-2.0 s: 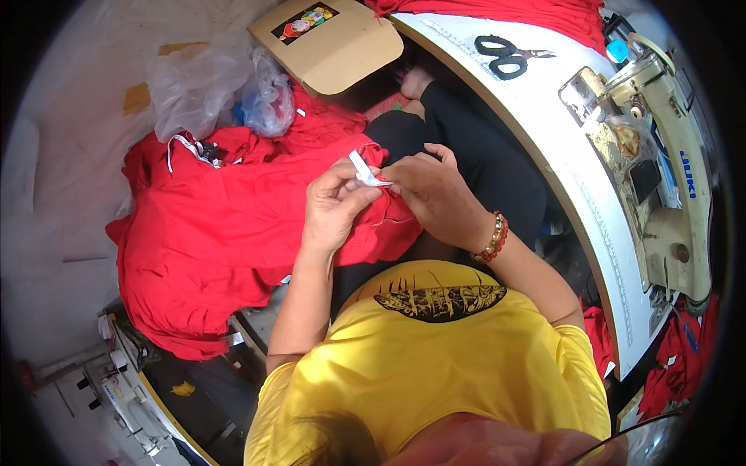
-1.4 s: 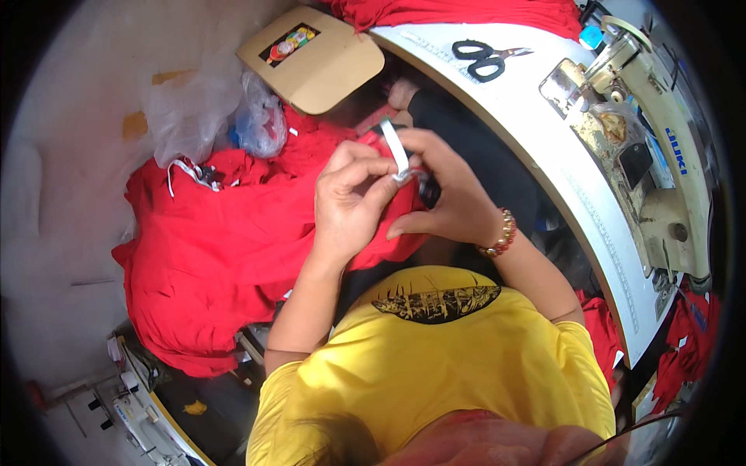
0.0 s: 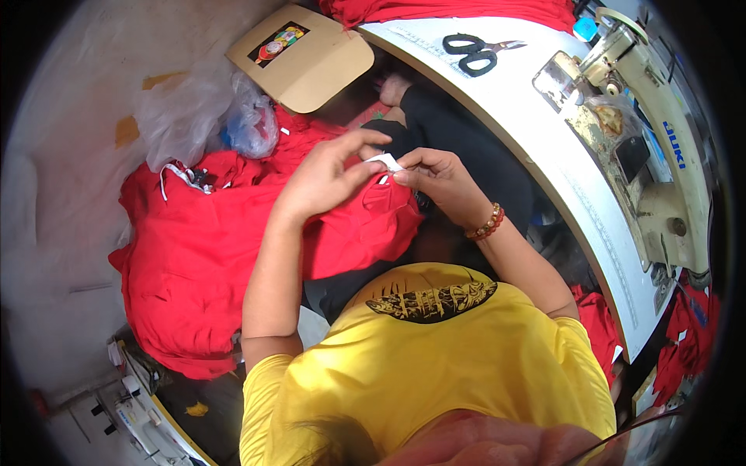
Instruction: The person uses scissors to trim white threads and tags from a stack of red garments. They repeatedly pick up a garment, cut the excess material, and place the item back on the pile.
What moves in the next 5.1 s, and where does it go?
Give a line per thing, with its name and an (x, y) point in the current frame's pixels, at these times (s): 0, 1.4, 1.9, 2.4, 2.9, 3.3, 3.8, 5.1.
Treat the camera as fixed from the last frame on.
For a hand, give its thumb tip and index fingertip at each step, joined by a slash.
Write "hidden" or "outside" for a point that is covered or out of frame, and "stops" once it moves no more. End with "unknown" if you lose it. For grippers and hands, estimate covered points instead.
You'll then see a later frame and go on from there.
black-handled scissors: (480, 52) (480, 52) (480, 52) (480, 52) (480, 51) (322, 162) (349, 215) (48, 116)
red T-shirt with white neck tape: (364, 224) (385, 211) (387, 213) (407, 209) (409, 210) (398, 208) (377, 229) (328, 88)
left hand: (375, 167)/(386, 142) (378, 138)/(376, 120) (381, 138)/(376, 120) (391, 159)/(385, 114) (459, 63)/(456, 50) (302, 191)/(303, 179) (330, 250)/(327, 230) (96, 87)/(83, 81)
right hand: (399, 177)/(393, 172) (403, 172)/(399, 172) (400, 168)/(395, 168) (392, 170)/(384, 170) (411, 164)/(403, 162) (408, 163)/(403, 162) (393, 181)/(387, 183) unknown

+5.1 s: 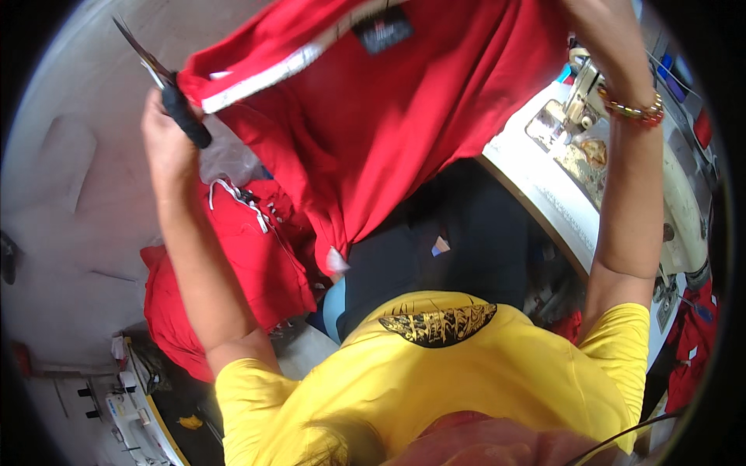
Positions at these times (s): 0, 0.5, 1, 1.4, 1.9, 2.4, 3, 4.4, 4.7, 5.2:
black-handled scissors: (168, 89) (265, 68) (91, 187) (302, 288) (380, 234) (249, 209) (136, 245) (361, 202) (359, 221) (358, 250)
red T-shirt with white neck tape: (379, 111) (430, 101) (389, 126) (421, 317) (408, 259) (468, 197) stops
red T-shirt with white neck tape: (251, 268) (251, 268) (251, 268) (251, 268) (251, 268) (251, 268) (222, 270) (378, 266) (385, 270) (388, 235)
left hand: (208, 87)/(196, 79) (296, 80)/(279, 81) (100, 179)/(117, 157) (312, 300)/(300, 285) (372, 255)/(358, 240) (245, 229)/(234, 223) (189, 257)/(169, 242) (395, 221)/(377, 205) (399, 245)/(380, 232) (397, 271)/(381, 256)

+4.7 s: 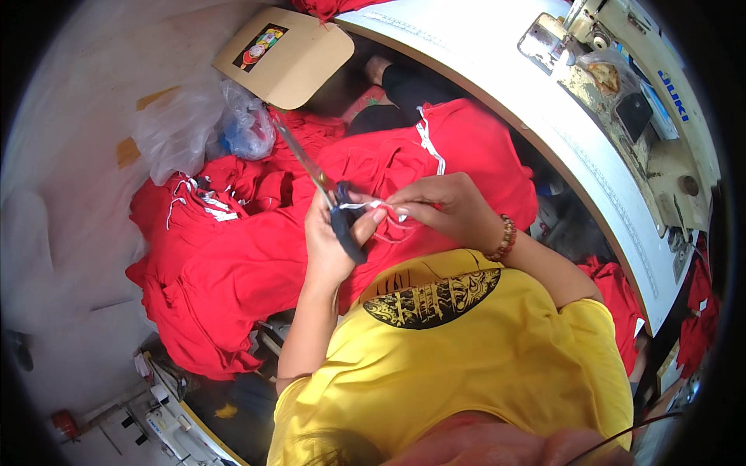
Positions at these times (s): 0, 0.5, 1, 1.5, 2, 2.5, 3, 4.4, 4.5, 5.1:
black-handled scissors: (326, 193) (334, 228) (303, 205) (292, 222) (300, 244) (301, 268) (304, 252) (338, 149) (342, 147) (356, 228)
red T-shirt with white neck tape: (373, 239) (372, 191) (360, 236) (361, 239) (365, 236) (364, 241) (373, 236) (390, 227) (390, 227) (386, 219)
left hand: (383, 213)/(357, 200) (387, 243)/(363, 230) (369, 211)/(342, 199) (359, 216)/(326, 208) (364, 223)/(321, 214) (363, 230)/(321, 224) (369, 220)/(327, 213) (392, 165)/(357, 154) (393, 164)/(359, 153) (345, 264)/(334, 244)
right hand: (410, 202)/(405, 195) (445, 167)/(451, 174) (381, 193)/(375, 183) (376, 213)/(364, 202) (380, 215)/(366, 207) (383, 214)/(365, 209) (387, 207)/(372, 200) (399, 177)/(392, 170) (400, 175)/(392, 168) (402, 163)/(391, 162)

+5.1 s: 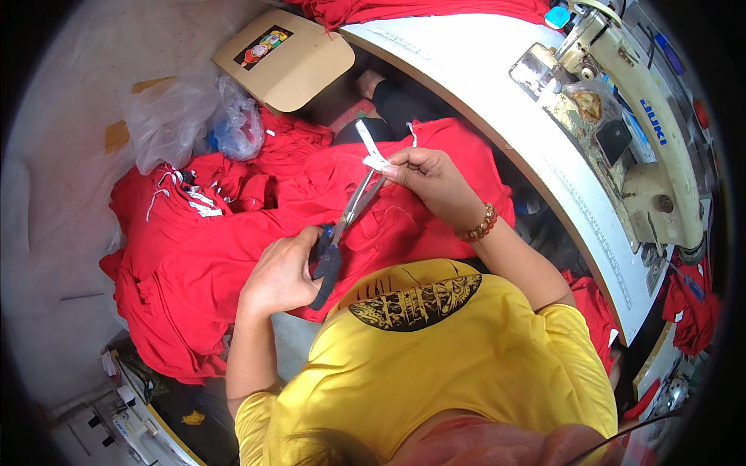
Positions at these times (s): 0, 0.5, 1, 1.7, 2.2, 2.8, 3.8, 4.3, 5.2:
black-handled scissors: (339, 233) (349, 229) (320, 213) (81, 118) (57, 314) (271, 182) (90, 271) (304, 123) (291, 135)
red T-shirt with white neck tape: (373, 224) (360, 226) (365, 216) (260, 168) (325, 139) (348, 227) (428, 128) stops
red T-shirt with white neck tape: hidden hidden hidden hidden (191, 313) (191, 313) (156, 253) (358, 197) (366, 195)
left hand: (327, 268)/(316, 247) (340, 256)/(326, 244) (363, 241)/(336, 224) (83, 144)/(75, 143) (74, 311)/(66, 279) (268, 206)/(251, 199) (123, 262)/(103, 256) (335, 150)/(321, 136) (320, 152)/(318, 143)
right hand: (390, 172)/(379, 171) (385, 183)/(380, 191) (395, 152)/(385, 152) outside (652, 96)/(641, 80) (446, 173)/(439, 144) (157, 207)/(159, 208) (391, 159)/(384, 139) (369, 152)/(366, 140)

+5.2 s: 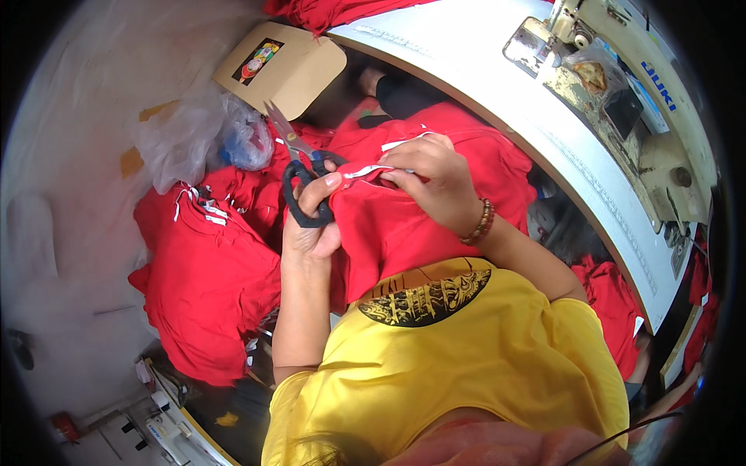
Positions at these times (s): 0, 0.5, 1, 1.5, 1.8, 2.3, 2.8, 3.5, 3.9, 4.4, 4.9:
black-handled scissors: (300, 163) (305, 187) (314, 208) (311, 224) (339, 220) (308, 211) (291, 215) (288, 230) (286, 249) (300, 199) (304, 179)
red T-shirt with white neck tape: (390, 227) (383, 234) (372, 195) (349, 185) (350, 192) (365, 225) (365, 236) (368, 238) (370, 239) (378, 238) (376, 233)
left hand: (335, 180)/(333, 168) (365, 200)/(336, 183) (374, 229)/(346, 215) (380, 254)/(352, 228) (389, 246)/(369, 224) (370, 225)/(343, 211) (357, 218)/(327, 208) (353, 221)/(318, 215) (353, 221)/(315, 219) (360, 204)/(328, 196) (356, 185)/(331, 177)
right hand: (392, 175)/(386, 161) (389, 194)/(383, 186) (434, 188)/(435, 178) (379, 174)/(379, 168) (405, 163)/(398, 143) (370, 193)/(364, 191) (370, 215)/(355, 200) (373, 214)/(365, 196) (372, 221)/(363, 197) (367, 217)/(348, 179) (370, 190)/(373, 190)

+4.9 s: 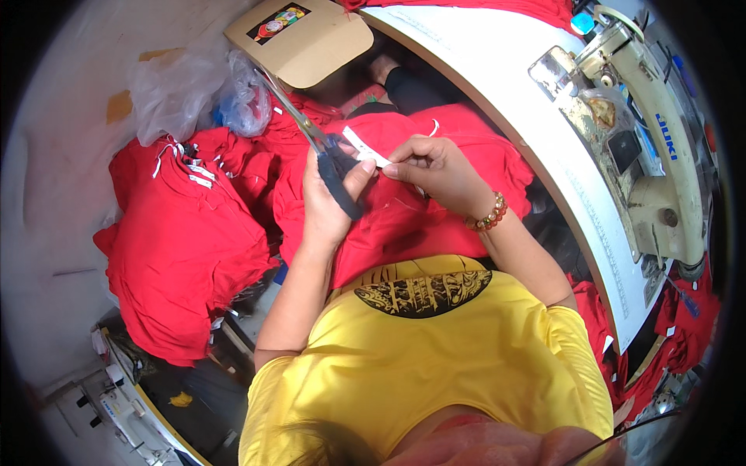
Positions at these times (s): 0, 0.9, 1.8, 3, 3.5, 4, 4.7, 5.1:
black-handled scissors: (319, 147) (334, 124) (336, 221) (277, 206) (36, 141) (43, 282) (252, 167) (279, 205)
red T-shirt with white neck tape: (385, 216) (384, 219) (375, 209) (345, 222) (257, 107) (294, 94) (388, 151) (378, 151)
left hand: (374, 163)/(348, 151) (378, 148)/(351, 136) (322, 264)/(315, 241) (344, 222)/(320, 197) (59, 140)/(49, 131) (52, 272)/(56, 245) (276, 184)/(247, 175) (285, 217)/(276, 215)
right hand: (388, 171)/(389, 171) (383, 158)/(378, 156) (384, 159)/(377, 160) (344, 205)/(327, 169) outside unknown

